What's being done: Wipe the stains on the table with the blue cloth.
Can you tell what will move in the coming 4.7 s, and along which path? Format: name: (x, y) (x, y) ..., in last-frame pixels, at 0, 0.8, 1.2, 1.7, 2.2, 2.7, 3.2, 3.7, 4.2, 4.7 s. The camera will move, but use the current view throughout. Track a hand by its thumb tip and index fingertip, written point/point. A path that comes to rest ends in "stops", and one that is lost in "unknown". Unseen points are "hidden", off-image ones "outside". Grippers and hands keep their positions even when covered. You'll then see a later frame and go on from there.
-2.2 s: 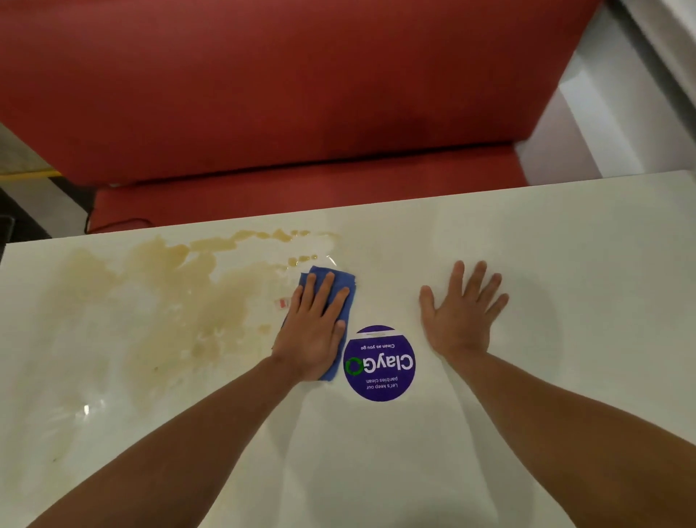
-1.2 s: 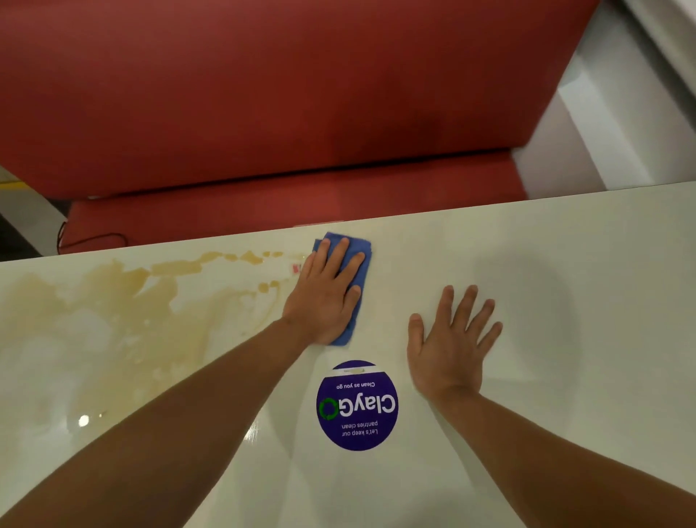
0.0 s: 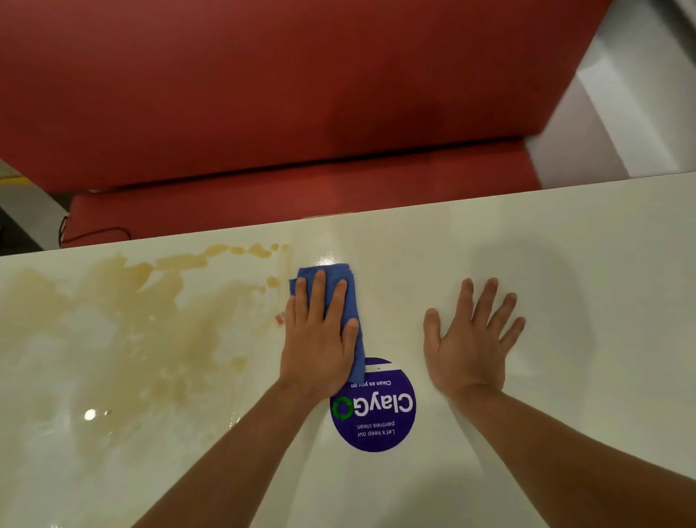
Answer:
blue cloth: (327, 323) (300, 339) (292, 323) (274, 273) (291, 339) (287, 366) (282, 300) (266, 368) (261, 370) (248, 407)
left hand: (352, 319)/(338, 283) (322, 332)/(310, 296) (313, 315)/(296, 283) (293, 264)/(274, 237) (312, 327)/(284, 296) (311, 354)/(289, 318) (301, 298)/(287, 267) (292, 361)/(273, 322) (285, 368)/(264, 329) (273, 399)/(250, 359)
right hand: (436, 312)/(473, 286) (435, 314)/(474, 287) (436, 314)/(474, 288) (436, 316)/(473, 288) (435, 314)/(472, 287) (435, 315)/(473, 288) (434, 316)/(472, 287) (435, 315)/(472, 286) (429, 315)/(450, 287) (325, 314)/(329, 272)

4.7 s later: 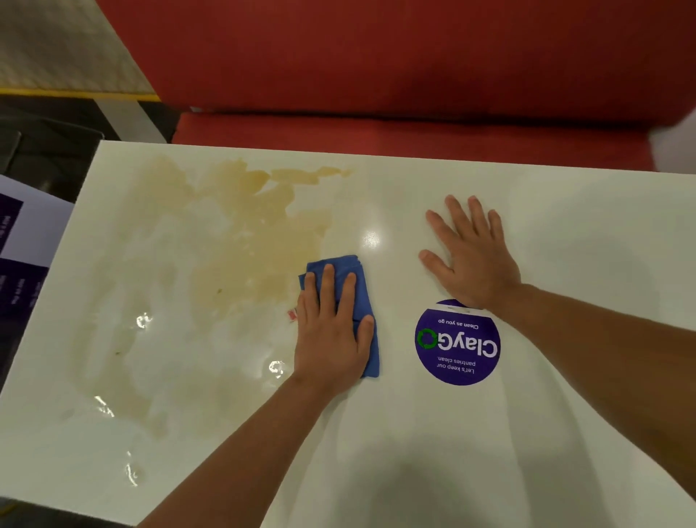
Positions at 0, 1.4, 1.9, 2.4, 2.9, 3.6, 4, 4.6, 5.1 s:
blue cloth: (339, 317) (355, 297) (349, 204) (359, 280) (352, 329) (353, 338) (355, 231) (372, 268) (362, 325)
left hand: (364, 315)/(346, 276) (380, 294)/(362, 260) (372, 202)/(354, 172) (387, 280)/(371, 244) (387, 335)/(360, 290) (386, 342)/(364, 296) (375, 225)/(362, 199) (395, 262)/(380, 227) (385, 324)/(367, 286)
right hand: (426, 250)/(434, 213) (428, 250)/(435, 213) (429, 251)/(436, 213) (429, 250)/(436, 212) (428, 248)/(436, 213) (430, 249)/(436, 212) (430, 250)/(437, 212) (432, 248)/(437, 212) (439, 241)/(438, 213)

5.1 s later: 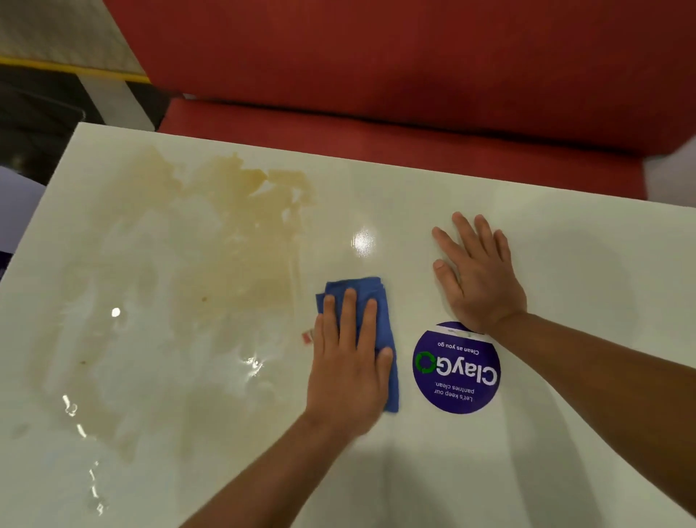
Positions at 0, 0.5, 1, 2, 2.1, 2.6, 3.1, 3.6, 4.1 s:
blue cloth: (358, 344) (331, 229) (363, 275) (323, 402) (300, 474) (365, 431) (400, 487) (262, 503) (237, 507)
left hand: (382, 344)/(365, 302) (353, 230)/(327, 200) (390, 275)/(372, 234) (201, 373)/(215, 336) (197, 381)/(213, 337) (199, 393)/(216, 337) (197, 384)/(216, 333) stops
right hand: (443, 259)/(442, 229) (443, 260)/(441, 229) (442, 262)/(441, 230) (297, 400)/(333, 356) (266, 474)/(315, 424) (354, 415)/(393, 389) (395, 465)/(430, 442) (243, 481)/(274, 432) (218, 493)/(254, 446)

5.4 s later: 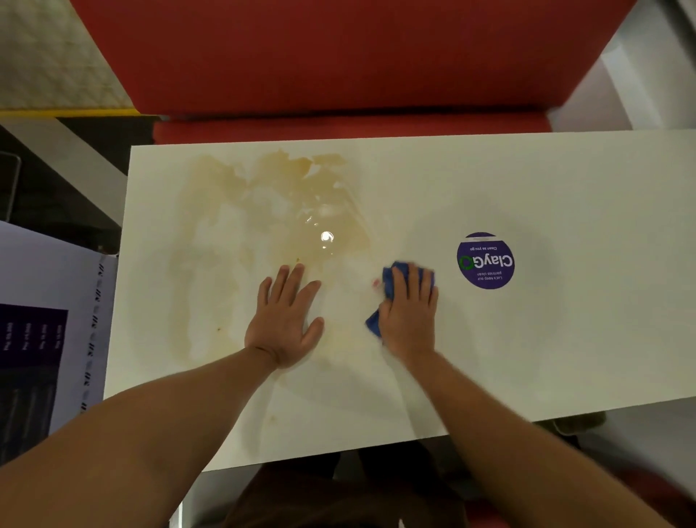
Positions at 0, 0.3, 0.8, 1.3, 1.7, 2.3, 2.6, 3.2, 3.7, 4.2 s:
blue cloth: (401, 302) (376, 359) (394, 314) (394, 309) (377, 351) (379, 302) (372, 347) (368, 331) (378, 269) (406, 289)
right hand: (393, 303)/(401, 275) (357, 360)/(367, 325) (382, 310)/(396, 284) (381, 305)/(388, 277) (364, 347)/(374, 317) (364, 297)/(372, 271) (358, 349)/(354, 317) (353, 332)/(353, 304) (365, 266)/(371, 242) (393, 289)/(393, 265)

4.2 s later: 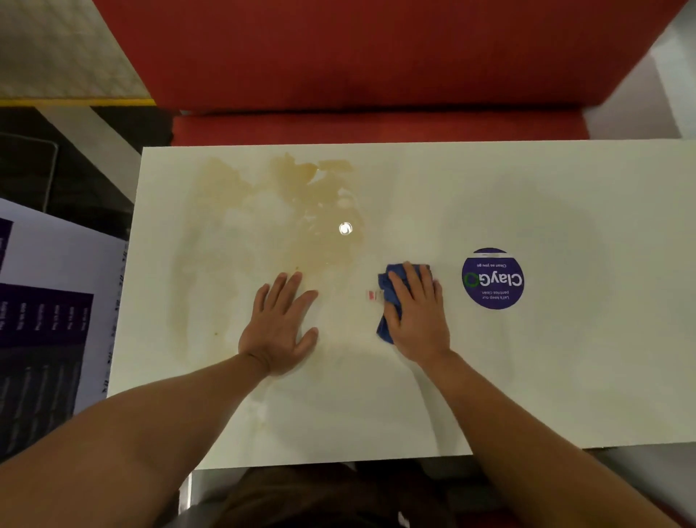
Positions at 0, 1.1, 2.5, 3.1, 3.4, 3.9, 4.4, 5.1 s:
blue cloth: (406, 304) (325, 402) (345, 369) (360, 346) (276, 425) (324, 348) (313, 345) (317, 349)
left hand: (313, 328)/(310, 292) (258, 366)/(261, 320) (255, 360)/(262, 321) (252, 362)/(260, 322) (235, 330)/(247, 300) (232, 333)/(245, 301) (207, 362)/(206, 318) (204, 362)/(206, 318)
right hand: (392, 303)/(394, 277) (305, 398)/(326, 366) (322, 362)/(344, 332) (342, 342)/(363, 318) (251, 423)/(268, 387) (300, 342)/(323, 316) (297, 345)/(310, 320) (296, 350)/(311, 328)

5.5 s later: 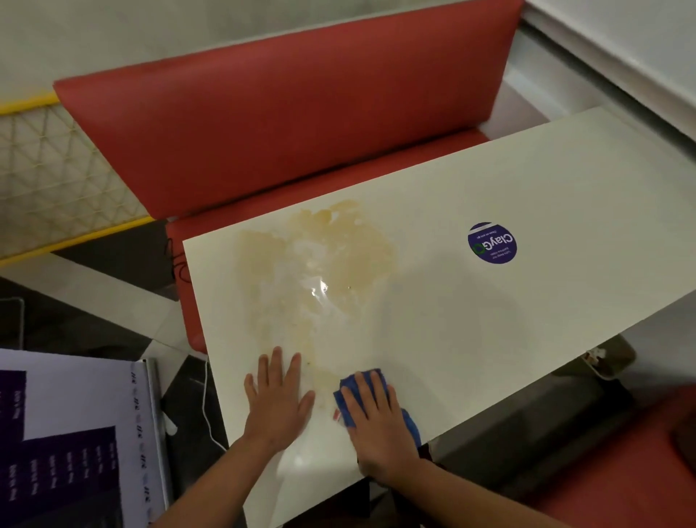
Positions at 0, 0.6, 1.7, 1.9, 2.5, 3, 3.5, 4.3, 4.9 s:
blue cloth: (374, 414) (372, 398) (380, 321) (372, 331) (361, 341) (358, 347) (343, 408) (338, 383) (343, 398)
left hand: (310, 388)/(293, 353) (312, 387)/(294, 352) (313, 386)/(296, 351) (312, 387)/(296, 351) (311, 387)/(294, 351) (310, 387)/(294, 351) (287, 376)/(274, 345) stops
right hand: (358, 446)/(353, 389) (356, 429)/(349, 374) (362, 328)/(370, 306) (355, 339)/(362, 315) (342, 349)/(352, 324) (343, 358)/(349, 336) (332, 427)/(328, 392) (328, 401)/(325, 370) (333, 417)/(327, 383)

